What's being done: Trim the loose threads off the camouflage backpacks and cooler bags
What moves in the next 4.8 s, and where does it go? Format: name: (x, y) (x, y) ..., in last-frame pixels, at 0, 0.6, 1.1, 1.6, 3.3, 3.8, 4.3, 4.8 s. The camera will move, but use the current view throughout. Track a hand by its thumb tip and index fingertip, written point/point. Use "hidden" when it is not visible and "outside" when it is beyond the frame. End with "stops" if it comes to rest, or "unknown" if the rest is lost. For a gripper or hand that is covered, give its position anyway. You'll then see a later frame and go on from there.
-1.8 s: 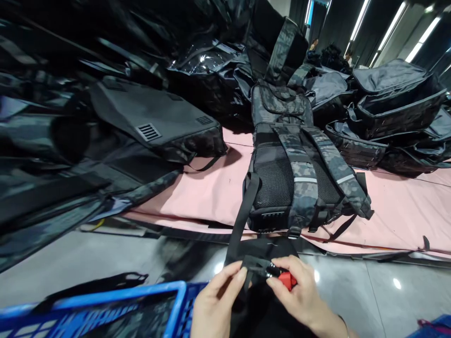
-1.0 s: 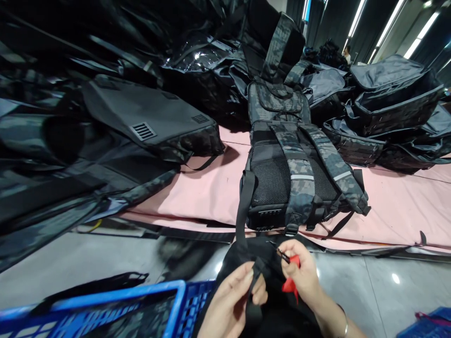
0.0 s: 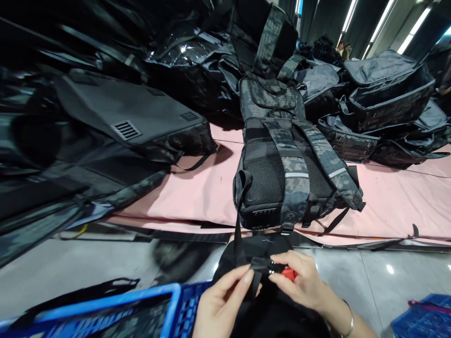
red-handled thread snips: (284, 271) (338, 245) (329, 234) (324, 235) (333, 212) (331, 216) (327, 224) (326, 229)
camouflage backpack with webbing front: (291, 174) (292, 169) (254, 182) (255, 185) (264, 183) (257, 182) (262, 185) (264, 195)
left hand: (255, 276)/(256, 271) (265, 214)/(270, 192) unknown
right hand: (272, 279)/(269, 263) (346, 236)/(334, 234) (316, 229)/(321, 224) (312, 235)/(319, 230) (326, 205)/(325, 192) (327, 206)/(317, 201) (315, 214)/(313, 205) (314, 221)/(314, 211)

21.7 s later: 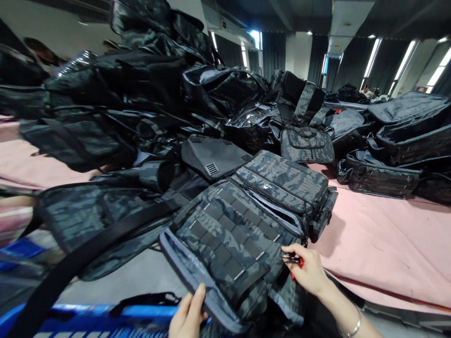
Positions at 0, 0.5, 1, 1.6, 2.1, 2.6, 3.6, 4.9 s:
red-handled thread snips: (295, 260) (265, 200) (270, 201) (270, 201) (268, 202) (271, 203) (276, 204) (284, 199)
right hand: (291, 262)/(282, 254) (262, 203)/(261, 203) (264, 205)/(266, 207) (264, 205)/(265, 208) (261, 199)/(263, 198) (258, 202)/(260, 205) (269, 209)/(272, 213) (276, 201)/(279, 196)

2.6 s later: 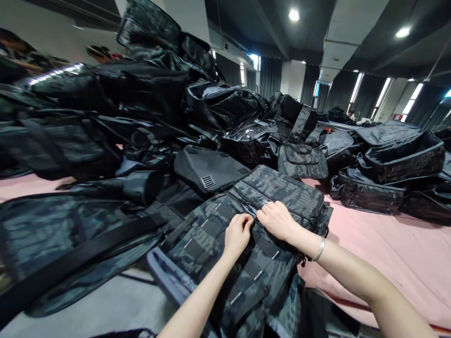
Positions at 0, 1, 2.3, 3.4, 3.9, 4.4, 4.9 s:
red-handled thread snips: (272, 218) (277, 219) (285, 214) (292, 289) (290, 285) (299, 279) (283, 313)
left hand: (250, 221)/(251, 224) (263, 226)/(263, 230) (258, 231)/(257, 234) (261, 306)/(259, 291) (256, 311)/(256, 319) (249, 311)/(240, 328) (249, 314)/outside
right hand: (261, 217)/(262, 221) (269, 225)/(273, 229) (278, 216)/(279, 211) (285, 286)/(278, 275) (279, 282)/(275, 280) (293, 277)/(291, 265) (286, 317)/(278, 306)

